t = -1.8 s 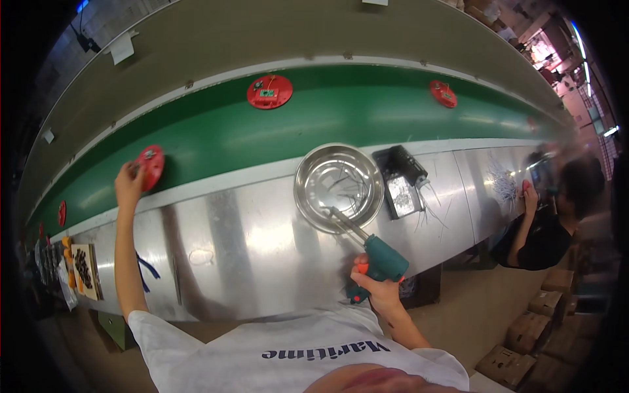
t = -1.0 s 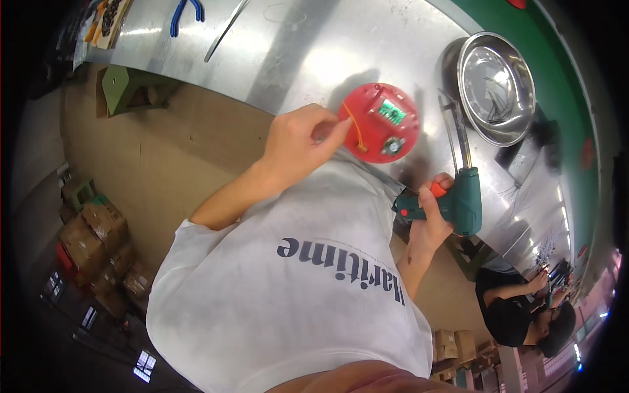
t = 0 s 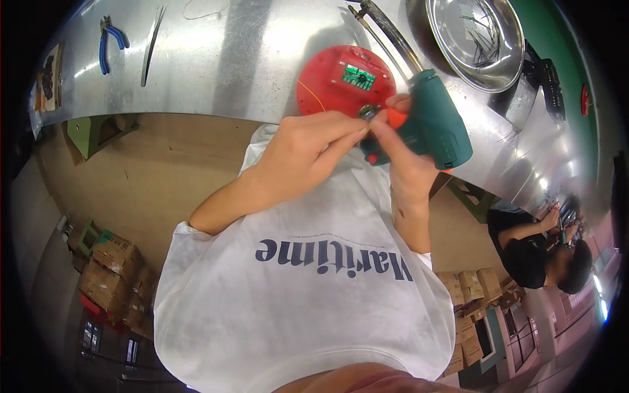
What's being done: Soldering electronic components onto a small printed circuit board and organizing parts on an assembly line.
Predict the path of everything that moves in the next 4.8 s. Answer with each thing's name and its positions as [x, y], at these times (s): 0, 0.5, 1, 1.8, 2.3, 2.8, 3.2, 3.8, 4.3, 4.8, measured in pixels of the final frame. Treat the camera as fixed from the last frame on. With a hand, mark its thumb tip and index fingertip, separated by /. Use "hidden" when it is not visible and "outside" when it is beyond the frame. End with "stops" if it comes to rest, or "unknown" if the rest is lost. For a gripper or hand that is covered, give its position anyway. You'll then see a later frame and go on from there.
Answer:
green soldering gun: [435, 120] [433, 114] [431, 114] [443, 184] [441, 186] [437, 189] [459, 187] [467, 182] stops
red disc with circuit board: [346, 88] [346, 88] [346, 88] [355, 89] [357, 87] [359, 85] [361, 83] [374, 78] outside hidden
left hand: [356, 137]/[365, 125] [356, 135]/[360, 126] [356, 127]/[356, 119] [351, 94]/[350, 93] unknown
right hand: [378, 123]/[398, 100] [381, 125]/[398, 100] [373, 120]/[394, 97] [408, 182]/[414, 167] [405, 186]/[411, 177] [405, 183]/[411, 173] [434, 191]/[432, 168] [449, 185]/[442, 167] [457, 184]/[447, 169] [457, 182]/[447, 168]

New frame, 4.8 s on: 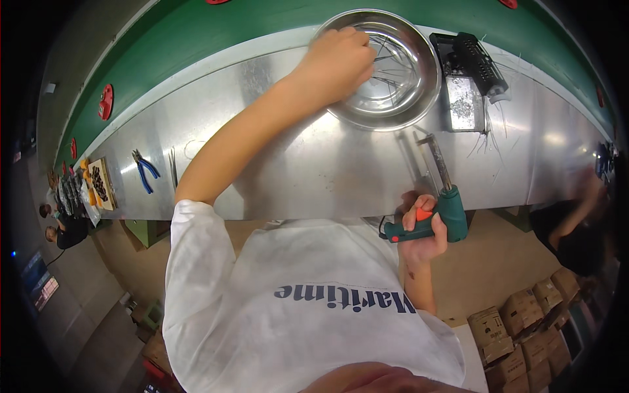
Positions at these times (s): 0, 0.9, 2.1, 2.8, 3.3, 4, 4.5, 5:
green soldering gun: [449, 213] [451, 212] [437, 180] [428, 185] [408, 191] [353, 179] [350, 179] [348, 175]
red disc with circuit board: [106, 101] [106, 101] [106, 101] [257, 137] [289, 177] [292, 181] stops
left hand: [367, 66]/[367, 59] [358, 90]/[350, 80] [187, 89]/[184, 89] [260, 125]/[258, 91] [283, 201]/[286, 187] [312, 212]/[313, 203] [311, 212]/[309, 208] [309, 210]/[307, 205]
right hand: [438, 216]/[426, 207] [439, 214]/[427, 203] [390, 189]/[413, 163] [378, 197]/[400, 166] [365, 208]/[380, 179] [318, 198]/[325, 177] stops

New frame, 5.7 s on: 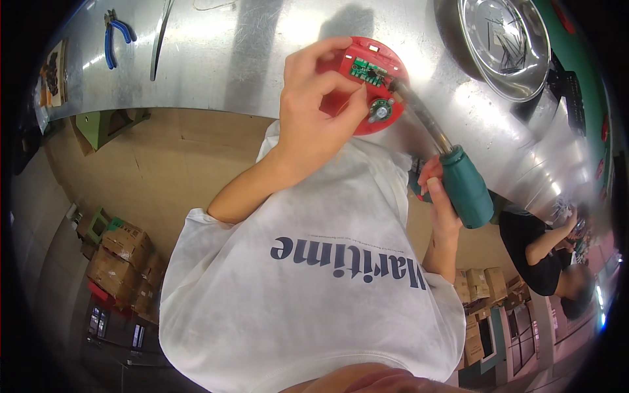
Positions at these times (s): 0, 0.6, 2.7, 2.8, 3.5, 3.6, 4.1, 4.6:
green soldering gun: [464, 186] [461, 182] [479, 187] [478, 189] [486, 189] [485, 187] stops
red disc with circuit board: hidden hidden hidden hidden outside [366, 37] [379, 74] [379, 74]
right hand: [426, 178]/[433, 162] [421, 180]/[429, 168] [469, 185]/[459, 170] [467, 189]/[458, 173] [478, 195]/[464, 175] [477, 194]/[465, 175] [482, 191]/[470, 172] [481, 185]/[470, 168]

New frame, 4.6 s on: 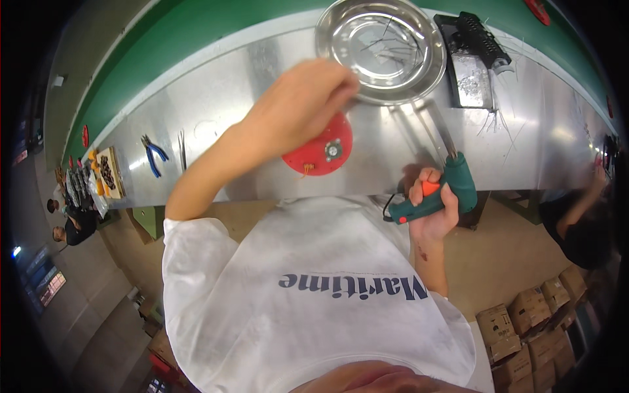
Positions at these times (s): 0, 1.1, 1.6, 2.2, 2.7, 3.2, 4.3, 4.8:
green soldering gun: [458, 183] [408, 151] [371, 149] [378, 155] [358, 151] [354, 147] [359, 141] [365, 143]
left hand: [345, 97]/[347, 89] [310, 179]/[314, 169] [322, 184]/[325, 177] [312, 176]/[317, 170] [317, 181]/[321, 173] [313, 175]/[316, 172] [323, 183]/[321, 178] [320, 182]/[321, 175]
right hand: [448, 187]/[432, 178] [363, 167]/[376, 142] [332, 171]/[338, 144] [339, 189]/[343, 153] [331, 172]/[336, 143] [322, 169]/[328, 146] [330, 168]/[333, 145] [330, 170]/[336, 144]

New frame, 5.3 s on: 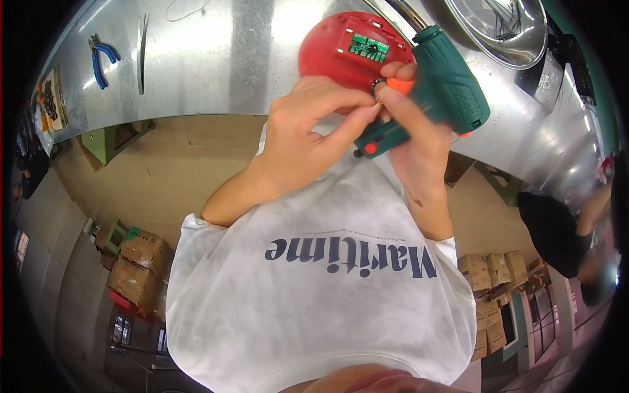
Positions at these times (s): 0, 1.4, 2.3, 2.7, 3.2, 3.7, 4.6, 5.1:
green soldering gun: [448, 83] [479, 168] [477, 170] [473, 170] [490, 170] [492, 167] stops
left hand: [364, 112]/[368, 105] [361, 69]/[359, 67] [360, 68]/[358, 66] [359, 69]/[357, 67] [358, 68]/[356, 66] [349, 71]/[352, 65] unknown
right hand: [395, 96]/[402, 70] [445, 162]/[443, 149] [444, 161]/[442, 155] [433, 163]/[439, 148] [468, 172]/[463, 150] [473, 170]/[464, 149] [479, 164]/[470, 148] [484, 166]/[473, 149]

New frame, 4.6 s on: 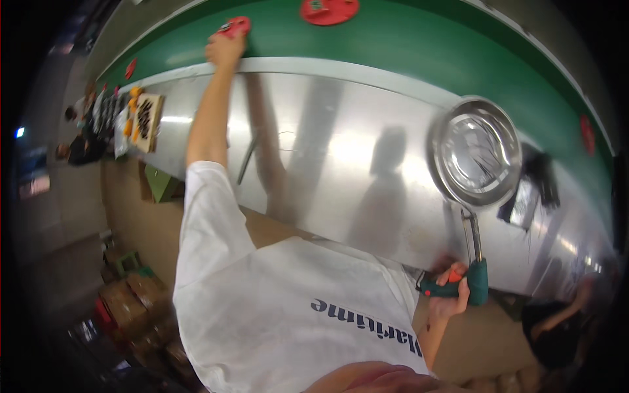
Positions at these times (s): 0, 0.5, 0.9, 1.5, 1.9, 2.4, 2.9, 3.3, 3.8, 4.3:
green soldering gun: [476, 282] [478, 282] [476, 281] [474, 282] [459, 256] [459, 248] [450, 241] [440, 234] stops
red disc with circuit board: [234, 28] [367, 181] [387, 202] stops
left hand: [242, 30]/[216, 41] [352, 177]/[377, 160] [457, 153]/[463, 146] [432, 211]/[444, 205] [389, 264]/[400, 259] [370, 217]/[365, 212] [371, 235]/[375, 226] [379, 242]/[387, 235] [385, 248]/[390, 240] [387, 246]/[391, 240]
right hand: [466, 281]/[460, 270] [469, 281]/[461, 270] [467, 281]/[459, 269] [463, 278]/[458, 268] [412, 263]/[431, 242] [418, 253]/[437, 234] [407, 249]/[425, 229] [397, 239]/[410, 224] [398, 242]/[413, 224] [402, 237]/[413, 222]

